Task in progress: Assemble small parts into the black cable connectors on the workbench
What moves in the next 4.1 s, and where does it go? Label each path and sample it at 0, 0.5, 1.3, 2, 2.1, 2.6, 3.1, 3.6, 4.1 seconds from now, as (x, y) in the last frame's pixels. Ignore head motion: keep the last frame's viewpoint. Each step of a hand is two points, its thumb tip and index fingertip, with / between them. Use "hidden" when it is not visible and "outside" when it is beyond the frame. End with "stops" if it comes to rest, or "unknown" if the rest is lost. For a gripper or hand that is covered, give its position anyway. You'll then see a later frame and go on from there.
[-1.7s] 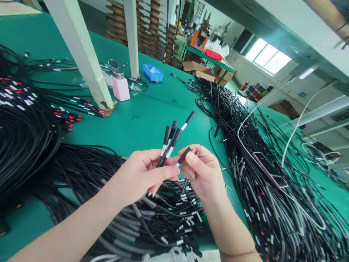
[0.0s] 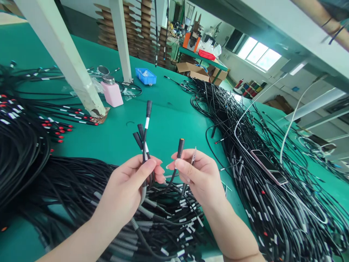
black multi-connector cable harness: (146, 154) (149, 155) (152, 157) (154, 158) (154, 158) (169, 165) (163, 167) (159, 165) (156, 167)
metal tweezers: (190, 167) (189, 170) (186, 175) (180, 180) (180, 180) (187, 168) (189, 166) (188, 167) (178, 174)
left hand: (163, 157)/(160, 165) (166, 163)/(163, 169) (164, 166)/(161, 170) (166, 167)/(162, 174) (167, 167)/(164, 173) (176, 178)/(174, 197) (176, 178)/(167, 176) (170, 174)/(154, 178) (170, 169)/(168, 171)
right hand: (173, 160)/(175, 161) (171, 167)/(180, 166) (165, 177)/(171, 163) (154, 197)/(169, 163) (153, 197)/(168, 164) (172, 164)/(169, 157) (173, 161)/(174, 161) (166, 173)/(184, 174) (150, 196)/(172, 186)

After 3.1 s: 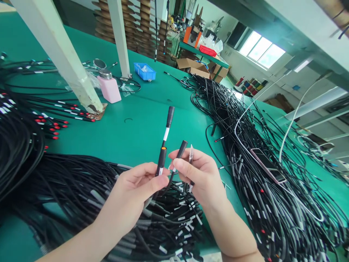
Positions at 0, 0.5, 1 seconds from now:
black multi-connector cable harness: (162, 166) (158, 164) (154, 166)
metal tweezers: (189, 166) (188, 167) (177, 174)
left hand: (175, 178)/(166, 175) (169, 174)/(152, 178) (169, 169)/(167, 170)
right hand: (173, 160)/(173, 160) (165, 173)/(184, 174) (147, 199)/(171, 186)

